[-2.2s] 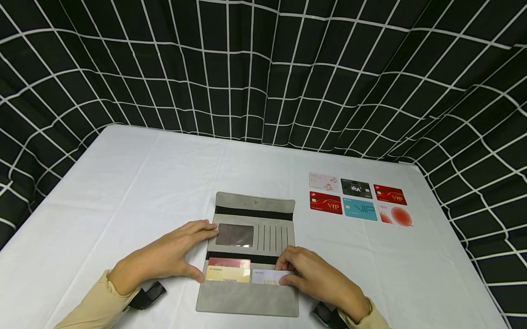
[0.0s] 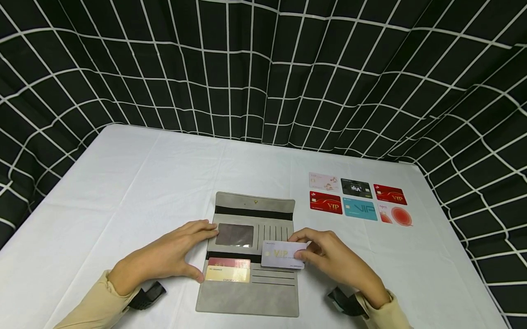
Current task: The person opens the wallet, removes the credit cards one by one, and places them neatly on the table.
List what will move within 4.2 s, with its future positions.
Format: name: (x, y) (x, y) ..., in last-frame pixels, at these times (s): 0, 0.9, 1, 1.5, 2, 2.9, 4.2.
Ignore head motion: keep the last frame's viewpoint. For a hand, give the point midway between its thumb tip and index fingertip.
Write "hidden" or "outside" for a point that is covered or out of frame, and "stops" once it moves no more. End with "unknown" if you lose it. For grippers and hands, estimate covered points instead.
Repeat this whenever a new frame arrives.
lavender VIP card: (283, 255) (304, 237) (307, 237) (314, 232) (321, 229) (328, 225) (327, 225)
right hand: (297, 251) (318, 235) (320, 233) (328, 228) (335, 224) (341, 219) (343, 221)

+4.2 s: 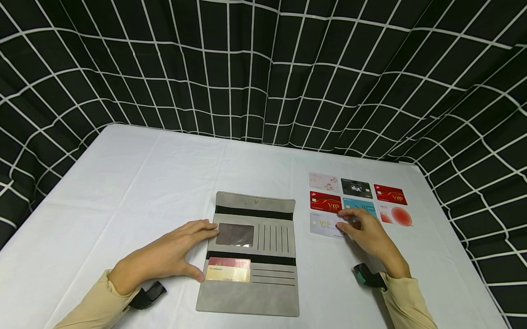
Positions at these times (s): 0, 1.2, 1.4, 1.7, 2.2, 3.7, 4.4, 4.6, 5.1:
right hand: (343, 221) (326, 226) (320, 229) (310, 234) (292, 245) (252, 262) (244, 260) stops

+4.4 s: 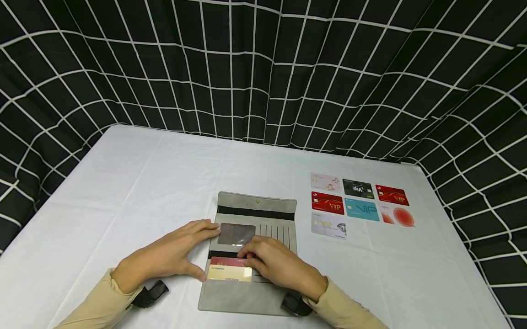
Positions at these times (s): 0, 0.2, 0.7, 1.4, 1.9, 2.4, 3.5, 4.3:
red VIP card: (231, 262) (230, 262) (231, 262) (231, 261) (231, 259) (232, 259) (234, 251) (242, 244)
right hand: (246, 260) (246, 260) (246, 258) (247, 256) (248, 251) (246, 255) (248, 246) (255, 239)

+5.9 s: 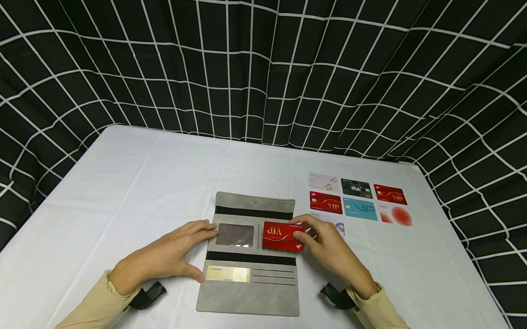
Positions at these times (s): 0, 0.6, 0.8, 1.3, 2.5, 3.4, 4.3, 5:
red VIP card: (283, 237) (298, 235) (303, 235) (314, 233) (347, 232) (365, 231) stops
right hand: (296, 230) (312, 230) (316, 229) (327, 225) (361, 224) (378, 223) stops

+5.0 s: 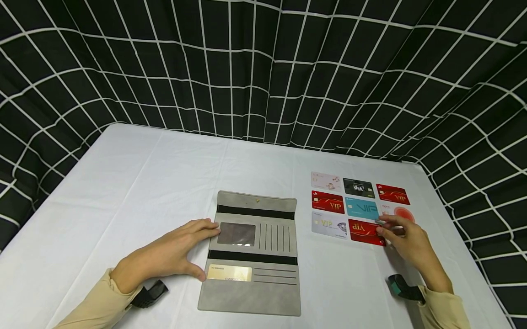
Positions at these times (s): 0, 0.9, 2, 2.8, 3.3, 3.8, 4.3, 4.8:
right hand: (383, 224) (367, 225) (337, 234) (310, 244) (291, 255) (279, 260) (265, 265) (255, 271)

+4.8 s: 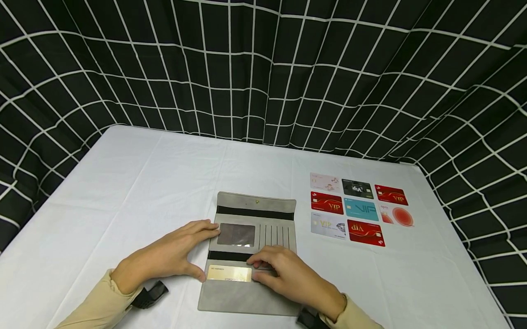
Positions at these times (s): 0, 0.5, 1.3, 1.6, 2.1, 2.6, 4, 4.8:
gold card: (229, 274) (229, 274) (229, 274) (229, 274) (229, 273) (230, 266) (235, 263) (256, 253)
right hand: (254, 271) (247, 275) (248, 273) (247, 272) (247, 269) (249, 259) (250, 259) (268, 251)

